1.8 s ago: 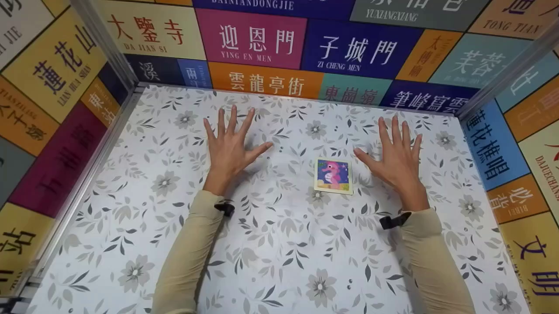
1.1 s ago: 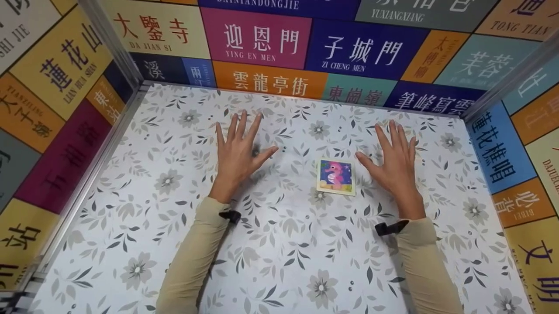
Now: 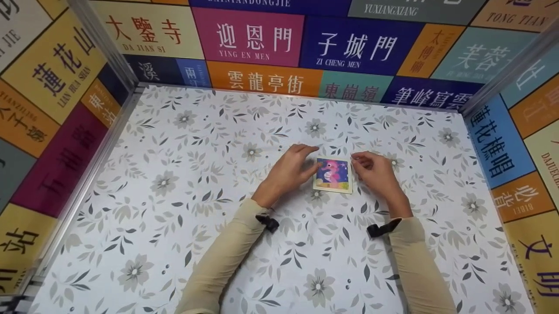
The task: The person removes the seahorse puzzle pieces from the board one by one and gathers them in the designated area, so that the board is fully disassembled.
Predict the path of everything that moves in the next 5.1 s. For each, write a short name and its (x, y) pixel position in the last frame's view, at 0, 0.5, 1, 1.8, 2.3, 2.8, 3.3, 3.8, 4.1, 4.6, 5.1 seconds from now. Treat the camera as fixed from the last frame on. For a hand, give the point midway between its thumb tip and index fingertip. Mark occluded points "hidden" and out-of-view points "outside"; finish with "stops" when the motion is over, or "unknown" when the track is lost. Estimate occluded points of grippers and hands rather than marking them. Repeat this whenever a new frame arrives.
left hand: (325, 153) (341, 159) (345, 162) (345, 161) (346, 160) (347, 166) (346, 167) (346, 165) (348, 163) stops

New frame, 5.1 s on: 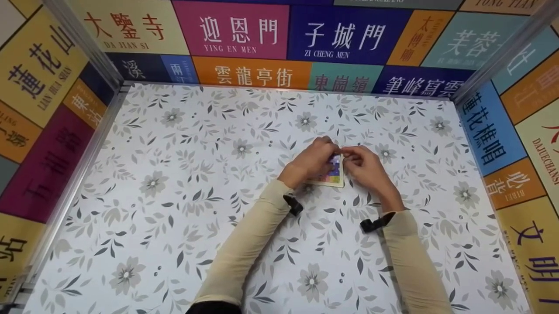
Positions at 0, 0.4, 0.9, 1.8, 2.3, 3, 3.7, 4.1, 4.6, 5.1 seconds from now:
blue puzzle piece with white dots: (335, 160) (334, 158) (333, 157) (293, 150) (295, 152) (295, 154) hidden hidden (292, 151) (292, 151)
left hand: (342, 155) (339, 154) (338, 153) (299, 145) (299, 147) (299, 148) (320, 150) (331, 154) stops

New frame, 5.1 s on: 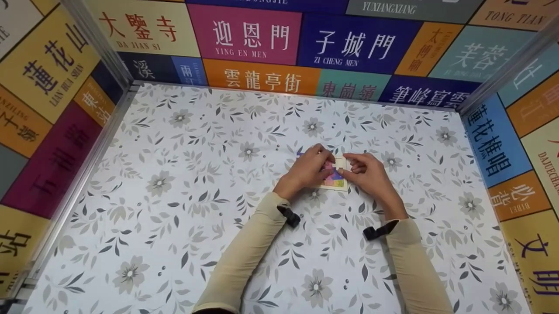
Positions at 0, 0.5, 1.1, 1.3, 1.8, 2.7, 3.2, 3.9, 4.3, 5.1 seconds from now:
pink seahorse head puzzle piece: (328, 164) (328, 164) (331, 163) (330, 162) (330, 162) (329, 162) (329, 157) (299, 149) (289, 154) (290, 156)
left hand: (338, 161) (337, 161) (339, 159) (338, 159) (337, 156) (335, 156) (334, 152) (303, 145) (294, 149) (293, 151)

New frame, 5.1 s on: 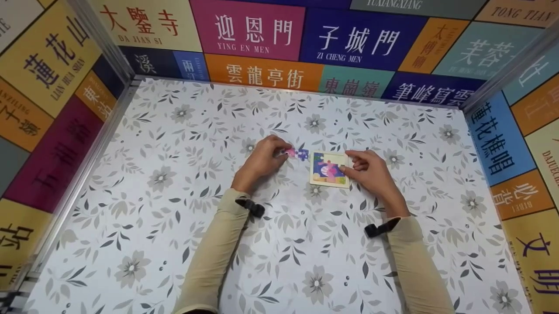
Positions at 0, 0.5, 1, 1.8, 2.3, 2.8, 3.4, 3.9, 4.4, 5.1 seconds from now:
teal and blue puzzle piece: (319, 158) (319, 158) (319, 158) hidden hidden hidden (320, 159) (319, 157) (318, 158) (308, 151)
left hand: (295, 148) (294, 145) (309, 149) (332, 158) (330, 160) (329, 160) (330, 155) (329, 153) (326, 153) (315, 149)

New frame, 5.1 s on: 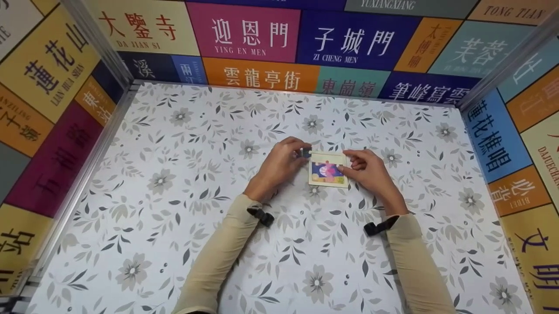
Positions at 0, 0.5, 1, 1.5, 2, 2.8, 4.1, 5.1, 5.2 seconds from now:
teal and blue puzzle piece: (306, 152) (290, 148) (275, 147) stops
left hand: (313, 149) (295, 144) (280, 143) (278, 147) (278, 146) (280, 144) (340, 165) stops

